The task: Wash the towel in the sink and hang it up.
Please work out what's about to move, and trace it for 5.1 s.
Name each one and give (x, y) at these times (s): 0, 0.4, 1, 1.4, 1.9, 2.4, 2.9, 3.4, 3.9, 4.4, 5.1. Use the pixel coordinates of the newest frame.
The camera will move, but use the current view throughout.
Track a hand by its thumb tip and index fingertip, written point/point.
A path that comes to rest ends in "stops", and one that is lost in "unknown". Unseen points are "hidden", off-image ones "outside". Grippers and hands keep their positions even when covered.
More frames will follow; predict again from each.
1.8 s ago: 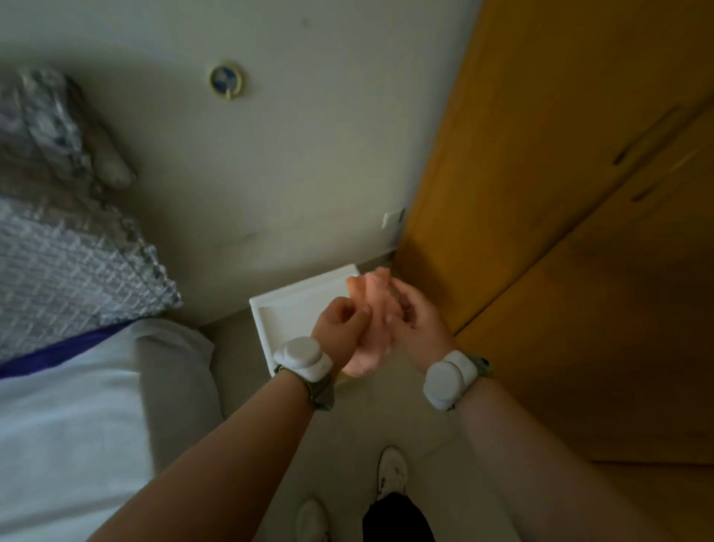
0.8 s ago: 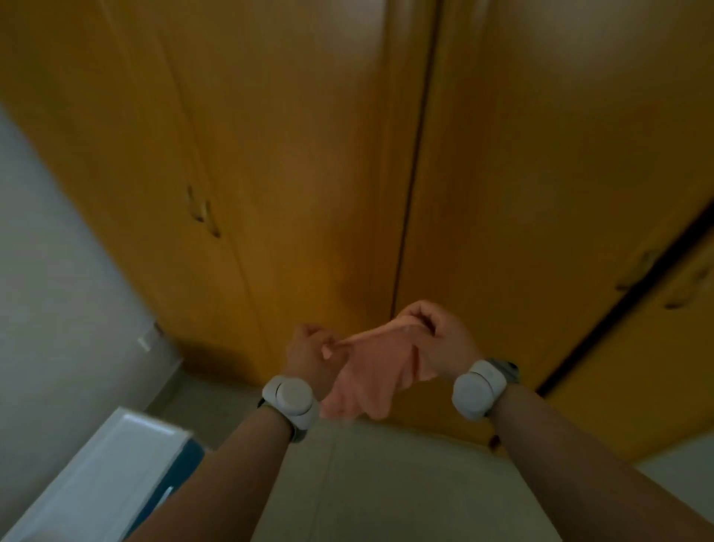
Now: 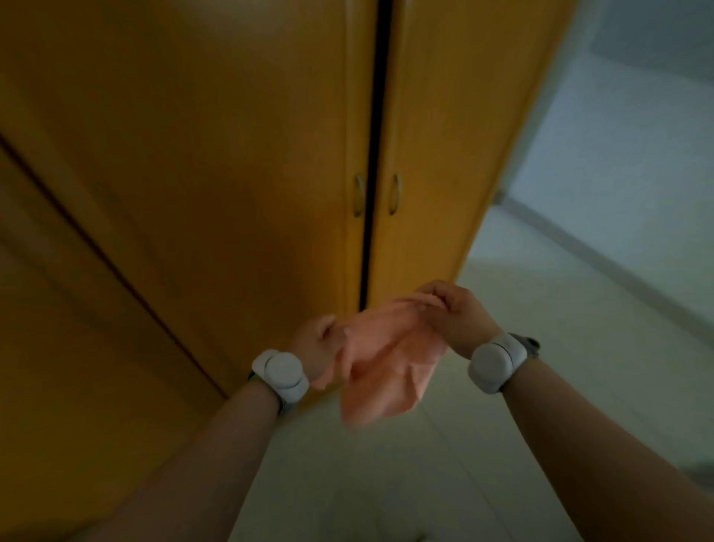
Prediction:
orange towel: (387, 355) (510, 340) (644, 266) (640, 212) (637, 182) (622, 138) (554, 102) (505, 94) (486, 57) (426, 63) (374, 52)
left hand: (348, 325)/(340, 340) (501, 310)/(495, 312) (644, 222)/(662, 221) (618, 163)/(629, 166) (622, 179)/(611, 172) (601, 124)/(599, 133) (552, 89)/(560, 86) (490, 90)/(491, 87) (483, 76)/(469, 77) (420, 71)/(415, 71) (371, 52)/(374, 42)
right hand: (420, 302)/(411, 304) (552, 289)/(549, 279) (661, 296)/(656, 290) (656, 230)/(659, 227) (680, 173)/(674, 160) (642, 133)/(640, 130) (554, 112)/(549, 102) (519, 92)/(516, 89) (486, 54)/(486, 51) (434, 54)/(428, 49) (377, 55)/(373, 54)

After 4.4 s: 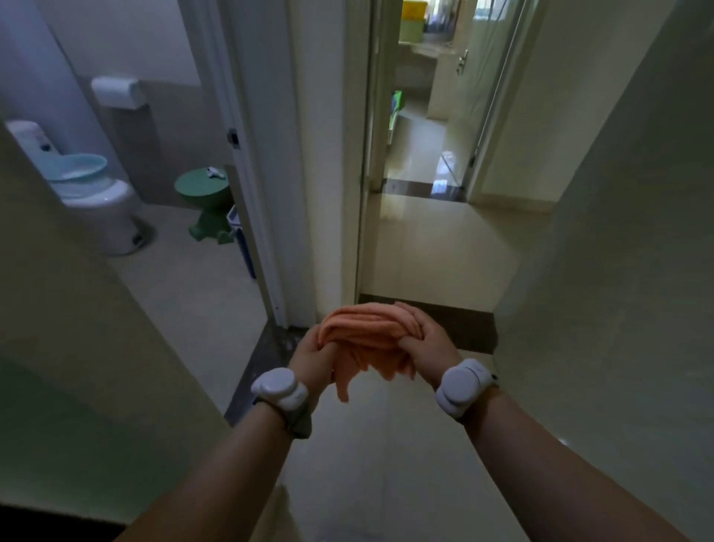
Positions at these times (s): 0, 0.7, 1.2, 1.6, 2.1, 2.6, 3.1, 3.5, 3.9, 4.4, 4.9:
orange towel: (367, 336) (309, 228) (265, 209) (192, 179) (118, 196) (61, 185) outside outside outside outside outside
left hand: (337, 346)/(339, 333) (288, 230)/(303, 213) (243, 207)/(254, 203) (171, 185)/(183, 170) (96, 197)/(93, 196) (40, 186)/(32, 185) outside outside outside outside outside
right hand: (392, 332)/(389, 304) (327, 233)/(324, 227) (293, 213)/(287, 210) (225, 185)/(219, 183) (150, 181)/(143, 180) (66, 166)/(56, 165) outside outside outside outside outside

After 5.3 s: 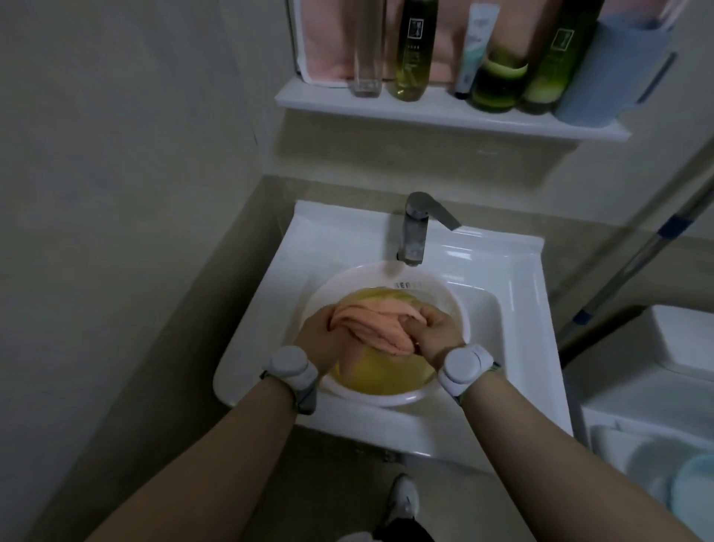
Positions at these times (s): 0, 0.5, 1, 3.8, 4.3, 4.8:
orange towel: (376, 326) (380, 335) (386, 345) hidden (381, 323) (369, 335)
left hand: (354, 320)/(354, 309) (360, 335)/(354, 318) (384, 351)/(372, 324) unknown
right hand: (401, 315)/(397, 315) (407, 328)/(399, 323) (385, 351)/(392, 327) unknown

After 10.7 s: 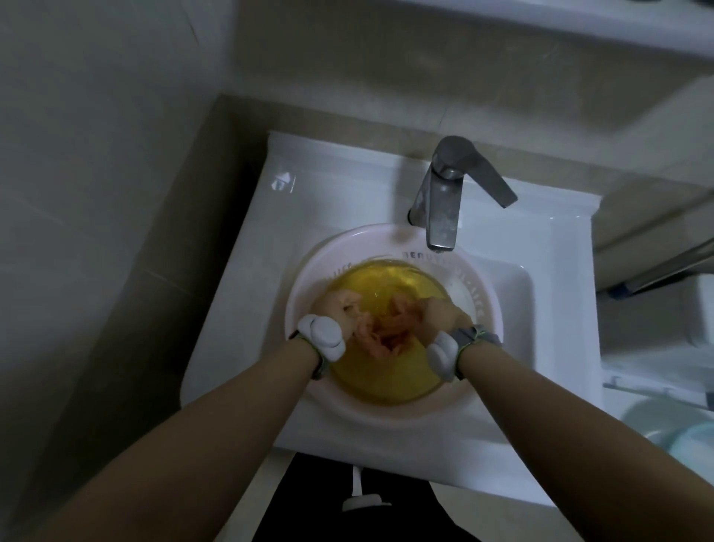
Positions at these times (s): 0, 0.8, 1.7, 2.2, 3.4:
orange towel: (387, 329) (387, 307) (366, 298) (372, 312) (383, 274)
left hand: (354, 306)/(361, 298) (362, 235)/(375, 227) (311, 223)/(315, 229) (380, 247)/(377, 247) (392, 267)/(380, 238)
right hand: (399, 320)/(399, 307) (401, 266)/(416, 274) (427, 303)/(426, 285) (375, 260)/(372, 245) (369, 299)/(376, 261)

